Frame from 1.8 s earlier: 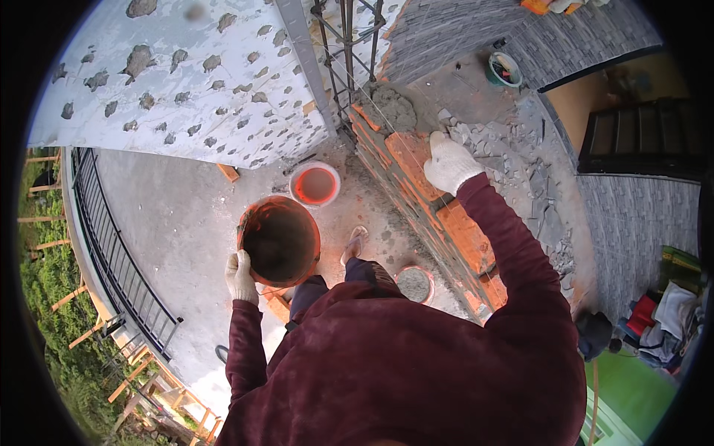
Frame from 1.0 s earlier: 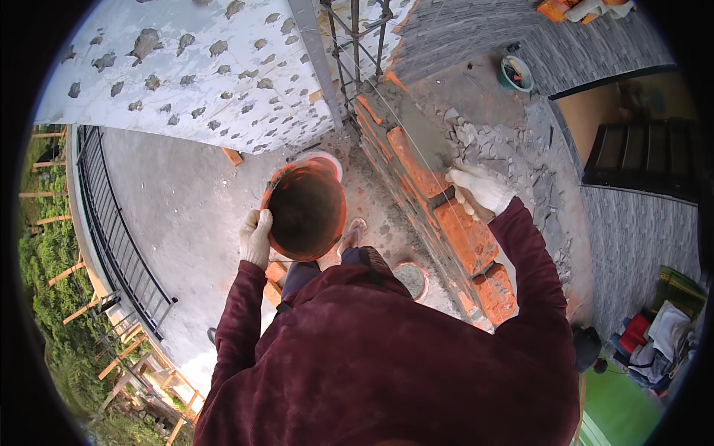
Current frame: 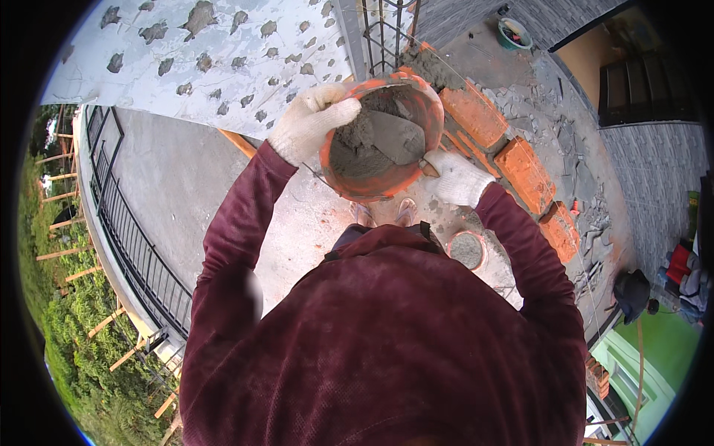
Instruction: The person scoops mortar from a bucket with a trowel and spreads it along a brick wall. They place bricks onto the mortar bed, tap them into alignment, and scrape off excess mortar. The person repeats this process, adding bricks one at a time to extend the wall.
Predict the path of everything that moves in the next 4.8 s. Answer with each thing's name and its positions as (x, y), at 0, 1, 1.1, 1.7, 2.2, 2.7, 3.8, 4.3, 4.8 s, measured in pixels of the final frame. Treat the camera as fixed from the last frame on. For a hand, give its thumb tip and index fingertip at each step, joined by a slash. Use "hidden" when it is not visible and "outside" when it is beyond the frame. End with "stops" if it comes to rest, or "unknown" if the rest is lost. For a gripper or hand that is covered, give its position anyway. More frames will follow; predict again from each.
orange mortar bucket: (380, 138) (383, 149) (376, 153) (383, 170) (399, 168) (377, 172) (402, 155) (405, 167) (446, 171)
steel trowel with wooden handle: (402, 142) (528, 139) (538, 119) (504, 120) (476, 151) (411, 167) (433, 187) (551, 136) (547, 138)
left hand: (356, 106)/(356, 112) (339, 141)/(341, 159) (335, 151)/(340, 161) (349, 163)/(348, 179) (361, 139)/(356, 152) (359, 133)/(351, 134) (344, 146)/(349, 159) (370, 163)/(369, 179) (416, 162)/(412, 176)
right hand: (426, 180)/(431, 174) (549, 184)/(536, 174) (557, 162)/(550, 151) (527, 139)/(528, 151) (525, 203)/(523, 181) (444, 218)/(448, 205) (483, 217)/(449, 214) (564, 185)/(561, 167) (561, 170)/(553, 173)

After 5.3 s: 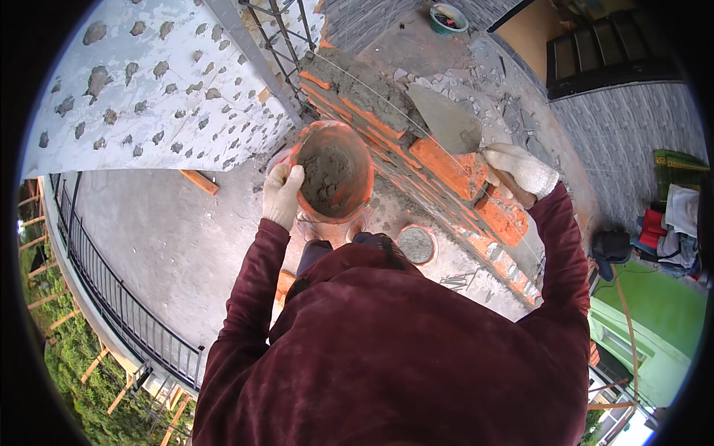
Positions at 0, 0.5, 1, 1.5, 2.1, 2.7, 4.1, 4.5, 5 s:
orange mortar bucket: (331, 172) (295, 173) (252, 173) (254, 198) (241, 212) (278, 177) (379, 185) (380, 186) (367, 188)
steel trowel with wooden handle: (453, 126) (383, 140) (262, 167) (306, 162) (274, 208) (295, 223) (458, 155) (453, 154) (477, 155)
left hand: (298, 167)/(298, 178) (255, 147)/(261, 157) (209, 127)/(219, 126) (230, 159)/(233, 157) (225, 177)/(228, 170) (224, 182)/(231, 192) (350, 181)/(350, 188) (349, 185)/(349, 194) (327, 180)/(329, 187)
right hand: (487, 157)/(480, 159) (450, 198)/(450, 175) (323, 188)/(313, 165) (330, 220)/(350, 203) (295, 248)/(296, 240) (342, 246)/(324, 250) (484, 179)/(480, 188) (475, 173)/(481, 187) (507, 190)/(507, 191)

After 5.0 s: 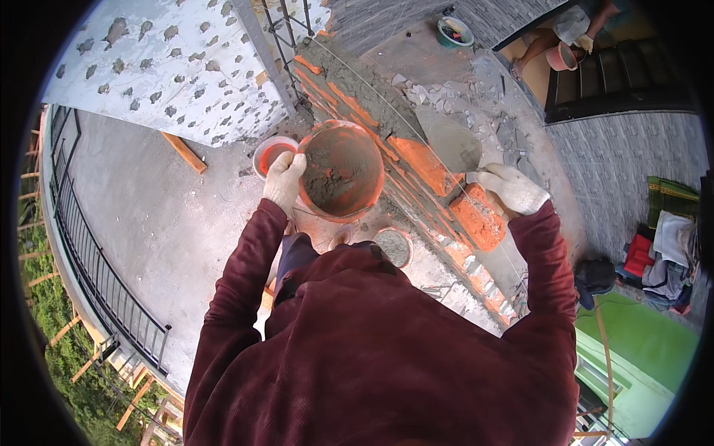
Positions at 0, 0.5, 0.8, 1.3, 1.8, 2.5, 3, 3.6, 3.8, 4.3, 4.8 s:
orange mortar bucket: (340, 171) (256, 165) (223, 151) (199, 148) (203, 137) (199, 134) (181, 157) (217, 121) (239, 116) (264, 96) (264, 77)
steel trowel with wooden handle: (453, 146) (276, 123) (245, 138) (205, 144) (216, 136) (231, 123) (225, 161) (220, 153) (251, 135) (369, 28) (351, 35)
left hand: (302, 157)/(304, 165) (226, 113)/(235, 121) (190, 102)/(206, 101) (163, 103)/(180, 102) (169, 89)/(188, 84) (183, 91)/(191, 94) (178, 120)/(181, 120) (170, 117)/(174, 127) (188, 120)/(194, 124) (235, 92)/(239, 106) (249, 60)/(245, 73)
right hand: (482, 184)/(483, 187) (323, 165)/(316, 136) (302, 179)/(288, 145) (264, 183)/(245, 146) (262, 182)/(243, 142) (265, 168)/(274, 141) (247, 184)/(253, 189) (244, 182)/(238, 185) (285, 161)/(273, 164) (400, 49)/(389, 60) (370, 64)/(371, 67)

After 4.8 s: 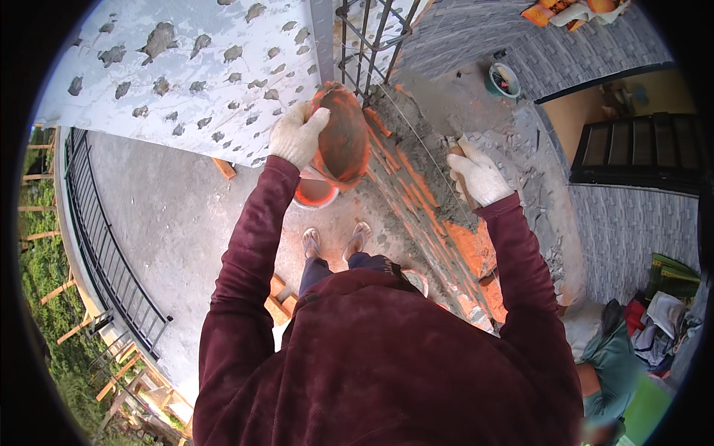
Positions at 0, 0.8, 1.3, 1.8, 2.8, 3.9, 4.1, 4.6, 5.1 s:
orange mortar bucket: (337, 135) (340, 146) (332, 172) (307, 192) (283, 206) (437, 363) (443, 377) (459, 393) (485, 369)
steel trowel with wooden handle: (437, 114) (438, 142) (442, 107) (457, 167) (439, 212) (423, 369) (450, 355) (412, 353) (514, 351)
left hand: (324, 112)/(314, 120) (315, 126)/(308, 140) (295, 160)/(293, 170) (277, 187)/(274, 198) (259, 185)/(255, 193) (442, 335)/(437, 328) (460, 356)/(456, 344) (446, 348)/(441, 340) (452, 321)/(447, 319)
right hand: (452, 157)/(449, 154) (463, 156)/(454, 170) (478, 107)/(459, 124) (503, 176)/(483, 194) (429, 245)/(436, 241) (391, 395)/(403, 394) (427, 374)/(437, 370) (403, 381)/(398, 373) (481, 391)/(487, 375)

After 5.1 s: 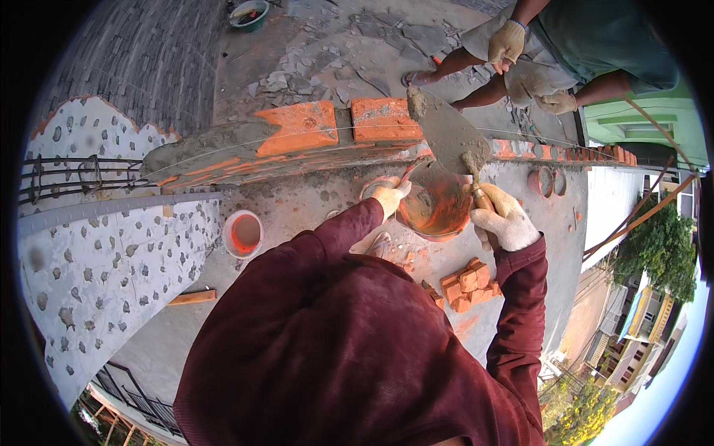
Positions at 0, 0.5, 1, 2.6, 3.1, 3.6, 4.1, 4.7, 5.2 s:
orange mortar bucket: (433, 200) (463, 173) (502, 146) hidden hidden outside outside hidden hidden
steel trowel with wooden handle: (455, 143) (513, 166) (471, 315) (454, 208) (469, 233) (465, 189) (173, 73) (151, 105) (156, 112)
short steel rebar rod: hidden hidden hidden (444, 210) (451, 225) (392, 221) (184, 152) (169, 159) (170, 162)
left hand: (408, 185)/(407, 187) (442, 159)/(448, 168) (477, 133)/(480, 139) (385, 241)/(380, 229) (394, 255)/(389, 251) (424, 236)/(426, 233) (207, 175)/(224, 164) (139, 185)/(142, 182) (146, 160)/(153, 165)
right hand: (477, 217)/(468, 193) (494, 235)/(504, 214) (459, 318)/(456, 319) (439, 217)/(441, 220) (453, 247)/(456, 247) (445, 252)/(453, 244) (223, 132)/(226, 119) (174, 138)/(177, 127) (179, 148)/(181, 137)

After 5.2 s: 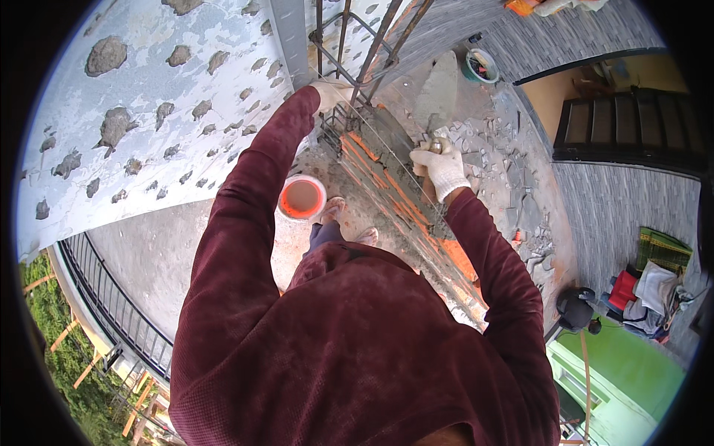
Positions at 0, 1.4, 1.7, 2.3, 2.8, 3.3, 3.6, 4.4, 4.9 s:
steel trowel with wooden handle: (436, 103) (434, 145) (433, 140) (416, 135) stops
left hand: (361, 94)/(354, 99) (359, 98)/(356, 100) (359, 95)/(356, 98) (357, 98)/(354, 95) (355, 98)/(354, 96) (349, 104)/(354, 94) (354, 98)/(356, 95) (346, 79)/(352, 86) (357, 97)/(358, 94)
right hand: (412, 154)/(422, 149) (465, 191)/(471, 174) (461, 180)/(466, 164) (450, 171)/(453, 155) (452, 172)/(450, 154) (451, 170)/(449, 153) (452, 166)/(450, 150) (447, 169)/(451, 154) (446, 173)/(448, 151)

